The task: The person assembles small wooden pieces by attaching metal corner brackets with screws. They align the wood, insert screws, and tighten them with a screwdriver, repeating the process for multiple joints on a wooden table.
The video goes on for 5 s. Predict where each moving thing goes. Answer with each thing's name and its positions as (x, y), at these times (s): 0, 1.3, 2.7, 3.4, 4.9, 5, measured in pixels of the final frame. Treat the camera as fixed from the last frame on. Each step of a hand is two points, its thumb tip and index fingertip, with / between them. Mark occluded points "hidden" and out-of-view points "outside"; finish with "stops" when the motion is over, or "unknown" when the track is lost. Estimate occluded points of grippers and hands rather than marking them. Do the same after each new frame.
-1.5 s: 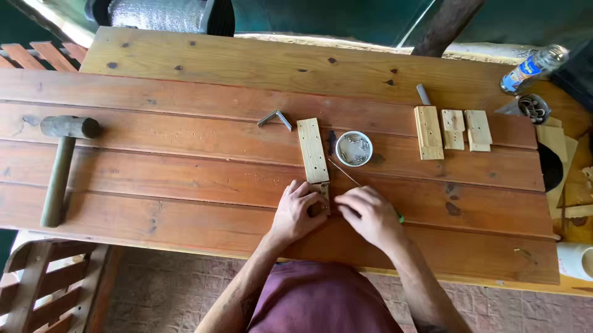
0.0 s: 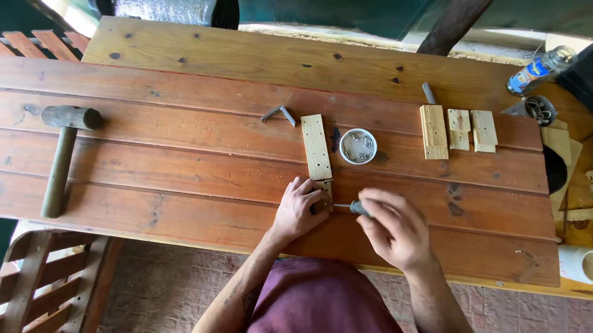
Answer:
green and black screwdriver: (357, 207) (357, 212) (362, 208) (357, 210) (406, 198) (403, 197)
left hand: (331, 210)/(327, 203) (330, 206)/(329, 200) (329, 206)/(330, 201) (329, 208)/(329, 200) (327, 215)/(326, 193) (327, 216)/(319, 190)
right hand: (360, 216)/(361, 201) (351, 221)/(369, 213) (360, 215)/(378, 201) (357, 222)/(371, 203) (422, 219)/(431, 207) (419, 216)/(427, 206)

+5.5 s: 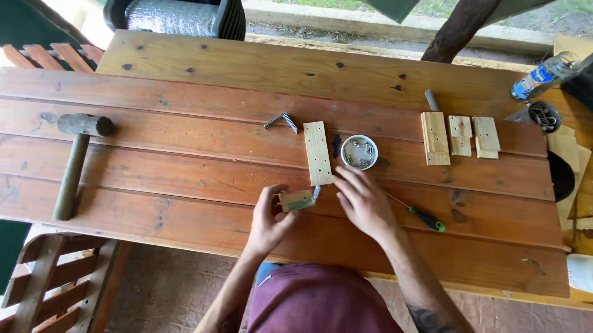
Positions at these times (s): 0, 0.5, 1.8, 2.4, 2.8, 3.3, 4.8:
short wooden piece with metal corner bracket: (296, 200) (252, 192) (312, 170) (313, 169) (313, 170) (315, 169) (305, 178)
long wooden piece with drilled holes: (318, 154) (310, 172) (329, 193) (329, 193) (329, 194) (329, 193) (330, 180)
left hand: (296, 212)/(287, 186) (251, 203)/(241, 176) (303, 179)/(310, 161) (307, 180)/(309, 169) (307, 180)/(309, 171) (305, 179)/(310, 167) (308, 195)/(308, 173)
right hand: (340, 192)/(331, 180) (325, 189)/(307, 171) (327, 215)/(324, 198) (325, 215)/(323, 204) (325, 215)/(322, 204) (328, 213)/(320, 200) (318, 197)/(319, 189)

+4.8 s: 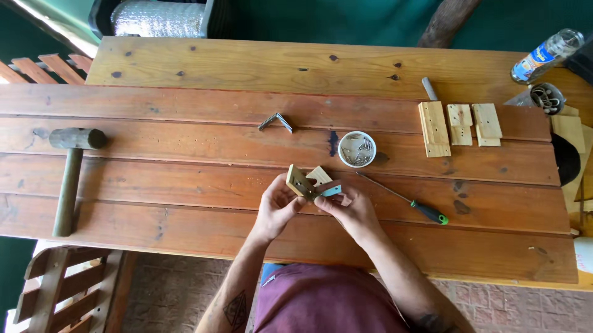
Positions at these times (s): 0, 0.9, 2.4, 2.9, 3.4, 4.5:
short wooden piece with metal corner bracket: (299, 182) (298, 173) (307, 168) (309, 167) stops
long wooden piece with drilled holes: (324, 185) (324, 185) (326, 192) (326, 192) (323, 192) (319, 203)
left hand: (303, 199)/(302, 176) (307, 189)/(300, 158) (301, 187)/(293, 178) (314, 196)/(307, 182) (311, 195)/(306, 178) (309, 195)/(305, 177)
right hand: (314, 201)/(314, 193) (317, 191)/(317, 180) (319, 209)/(324, 206) (319, 209)/(324, 204) (312, 211)/(319, 202) (310, 245)/(311, 201)

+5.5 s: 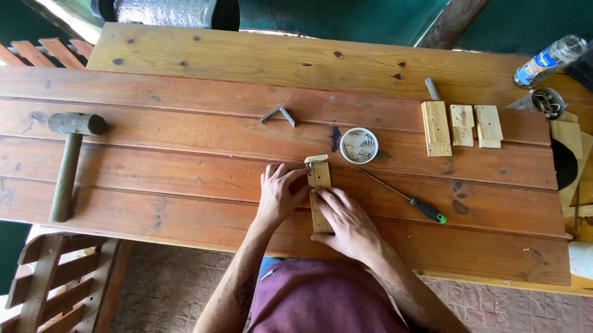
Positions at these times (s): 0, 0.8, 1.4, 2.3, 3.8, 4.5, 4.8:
green and black screwdriver: (405, 197) (405, 197) (405, 197) (405, 197) (357, 163) (345, 163) (336, 173)
right hand: (309, 239)/(314, 201) (359, 154)/(362, 151) (357, 148)/(353, 143) (313, 180)/(313, 177) (371, 164)/(387, 134) (353, 168)/(362, 142) (333, 179)/(341, 161)

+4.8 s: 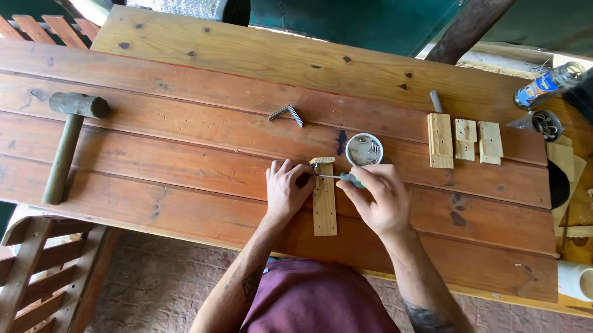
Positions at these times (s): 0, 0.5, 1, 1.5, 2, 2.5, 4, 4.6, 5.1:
green and black screwdriver: (347, 178) (341, 163) (337, 162) (336, 160) (339, 160) (336, 156) (341, 151) stops
right hand: (343, 183)/(354, 166) (343, 168)/(354, 147) (349, 165)/(347, 144) (341, 163)/(342, 144) (342, 162)/(356, 145) (342, 160)/(340, 140) (348, 147)/(353, 127) (337, 153)/(336, 133) (331, 146)/(344, 132)

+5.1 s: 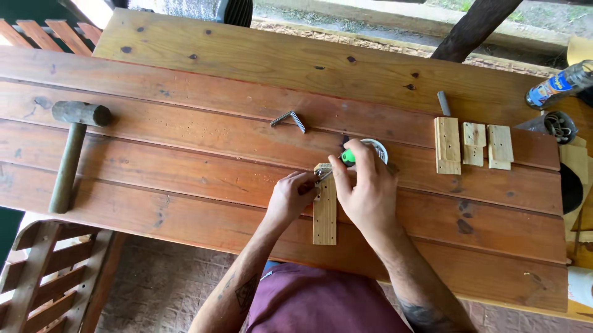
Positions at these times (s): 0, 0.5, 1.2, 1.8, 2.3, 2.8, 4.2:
green and black screwdriver: (340, 163) (380, 191) (391, 207) (391, 207) (391, 207) (391, 207) (431, 191)
left hand: (317, 191)/(318, 180) (316, 190)/(318, 178) (316, 191)/(319, 179) (316, 190)/(319, 178) (318, 188)/(318, 177) (316, 190)/(317, 178) (317, 198)/(314, 198)
right hand: (333, 157)/(346, 143) (396, 193)/(411, 182) (386, 170)/(389, 168) (376, 154)/(379, 155) (323, 196)/(324, 198) (320, 198)/(323, 197) (455, 194)/(469, 170)

